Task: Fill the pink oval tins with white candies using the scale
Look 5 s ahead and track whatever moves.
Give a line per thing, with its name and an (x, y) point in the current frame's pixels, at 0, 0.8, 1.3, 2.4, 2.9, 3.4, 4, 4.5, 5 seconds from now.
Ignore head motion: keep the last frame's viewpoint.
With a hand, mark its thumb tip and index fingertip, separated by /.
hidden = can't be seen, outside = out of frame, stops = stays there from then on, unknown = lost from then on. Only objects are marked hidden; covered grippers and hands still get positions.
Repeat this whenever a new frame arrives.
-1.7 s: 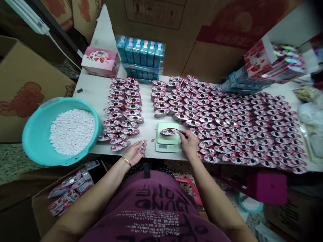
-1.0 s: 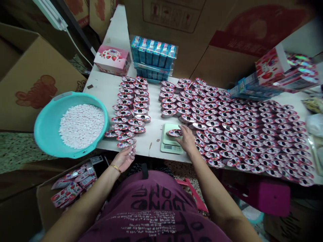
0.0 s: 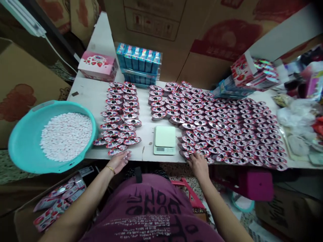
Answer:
pink oval tin: (189, 155) (167, 139) stops
handful of white candies: (126, 157) (144, 159) hidden hidden hidden (82, 143) (134, 147) (139, 156) (125, 161)
left hand: (129, 154)/(129, 153) (146, 158)/(149, 154) (147, 164)/(151, 160) (142, 152)/(151, 153) (104, 140)/(106, 137) (88, 136)/(85, 139) (135, 146)/(137, 143) (140, 153)/(142, 152) (126, 160)/(127, 157)
right hand: (190, 159)/(191, 159) (149, 162)/(144, 158) (148, 164)/(146, 163) (144, 165)/(141, 161) (169, 140)/(168, 140) (181, 143)/(179, 141) (148, 155)/(143, 150) (155, 161)/(152, 159) (144, 141)/(138, 139)

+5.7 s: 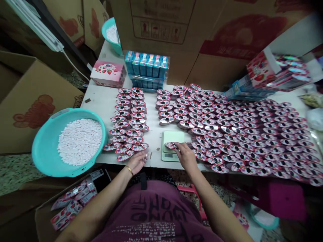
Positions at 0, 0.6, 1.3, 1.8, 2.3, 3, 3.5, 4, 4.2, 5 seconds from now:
pink oval tin: (173, 145) (175, 146) (175, 146) (142, 155) (139, 155) stops
pink oval tin: (200, 155) (200, 155) (200, 155) (200, 155) (198, 155) (175, 149) (175, 149) (175, 149) (172, 146) (166, 161)
handful of white candies: (145, 157) (153, 171) (152, 165) (137, 170) (145, 166) hidden hidden (159, 168) (135, 156) hidden
left hand: (147, 156)/(147, 152) (156, 174)/(158, 169) (153, 157)/(158, 160) (138, 167)/(140, 164) (147, 164)/(149, 161) (157, 174)/(160, 165) (160, 176)/(163, 170) (161, 166)/(164, 163) (136, 147)/(139, 148) (163, 160)/(166, 155)
right hand: (178, 149)/(176, 145) (160, 175)/(158, 175) (171, 157)/(168, 153) (147, 159)/(143, 151) (202, 162)/(201, 161) (157, 175)/(152, 171) (159, 175)/(155, 173) (164, 167)/(160, 160) (170, 150)/(170, 140) (172, 149)/(164, 149)

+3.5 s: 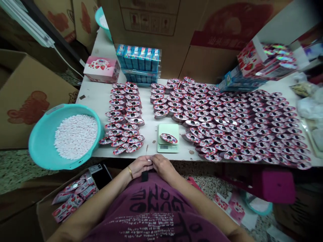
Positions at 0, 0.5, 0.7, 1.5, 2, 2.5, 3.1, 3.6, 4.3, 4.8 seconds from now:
pink oval tin: (169, 138) (169, 138) (165, 137) (159, 149) (170, 137) (167, 136) (167, 136) (165, 137) stops
handful of white candies: hidden (153, 157) (130, 146) hidden hidden hidden hidden (149, 157) (143, 156) (129, 162)
left hand: (154, 164)/(157, 159) (155, 155)/(158, 152) (130, 138)/(133, 139) (156, 148)/(159, 144) (169, 142)/(169, 135) (151, 150)/(158, 153) (153, 154)/(156, 156) (148, 150)/(151, 151) (143, 151)/(146, 151) (128, 155)/(130, 155)
right hand: (153, 164)/(150, 162) (157, 156)/(154, 149) (164, 140)/(164, 131) (165, 138)/(158, 139) (185, 139)/(187, 136) (149, 162)/(145, 162) (150, 165)/(148, 166) (169, 139)/(164, 135) (183, 136)/(180, 133) (166, 140)/(163, 132)

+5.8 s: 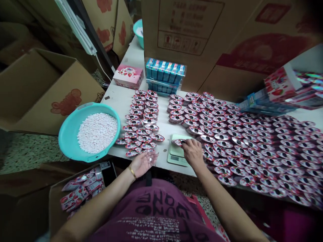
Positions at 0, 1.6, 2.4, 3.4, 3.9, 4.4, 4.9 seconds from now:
handful of white candies: (151, 159) (89, 136) (162, 168) (160, 172) (162, 171) (166, 159) (139, 157)
left hand: (149, 152)/(154, 153) (86, 134)/(88, 135) (168, 159)/(169, 160) (162, 161)/(165, 167) (166, 161)/(167, 166) (170, 152)/(173, 153) (142, 153)/(145, 149)
right hand: (185, 146)/(183, 146) (192, 159)/(188, 156) (171, 157)/(165, 157) (164, 172)/(160, 167) (165, 170)/(163, 168) (190, 148)/(188, 147) (188, 153)/(191, 141)

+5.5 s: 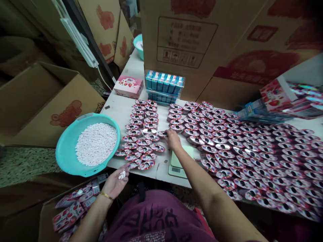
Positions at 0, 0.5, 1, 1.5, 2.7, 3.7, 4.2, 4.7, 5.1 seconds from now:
pink oval tin: (177, 127) (177, 127) (185, 157) (185, 157) (185, 157) (185, 157) (185, 157) (184, 157) (173, 129)
handful of white candies: (122, 175) (130, 172) (159, 174) (156, 188) (157, 186) (141, 176) (160, 173) (163, 172) (132, 176)
left hand: (125, 170)/(128, 163) (132, 168)/(135, 163) (162, 173)/(164, 166) (161, 184)/(165, 179) (162, 186)/(167, 177) (143, 172)/(147, 165) (162, 174)/(166, 166) (168, 171)/(171, 164) (136, 172)/(139, 163)
right hand: (166, 137)/(164, 132) (180, 132)/(179, 133) (171, 171)/(169, 166) (160, 185)/(159, 182) (161, 186)/(159, 184) (197, 163)/(199, 154) (171, 172)/(168, 167) (188, 162)/(187, 155) (176, 132)/(175, 127)

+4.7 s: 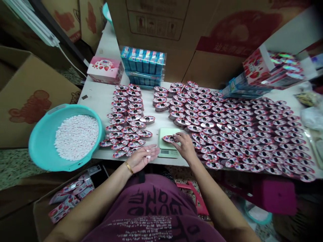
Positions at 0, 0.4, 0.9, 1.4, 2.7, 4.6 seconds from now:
pink oval tin: (171, 139) (158, 113) (148, 113) stops
pink oval tin: (162, 106) (162, 106) (161, 106) (168, 140) (167, 140) (172, 140)
handful of white candies: (148, 155) (117, 163) (113, 165) (140, 156) (146, 158) hidden
left hand: (152, 154)/(156, 146) (120, 159)/(123, 150) (115, 161)/(117, 154) (138, 147)/(146, 146) (151, 151)/(152, 150) (148, 157)/(149, 159)
right hand: (173, 143)/(172, 137) (161, 116)/(160, 110) (163, 107)/(163, 109) (165, 149)/(164, 146) (165, 146)/(163, 136) unknown

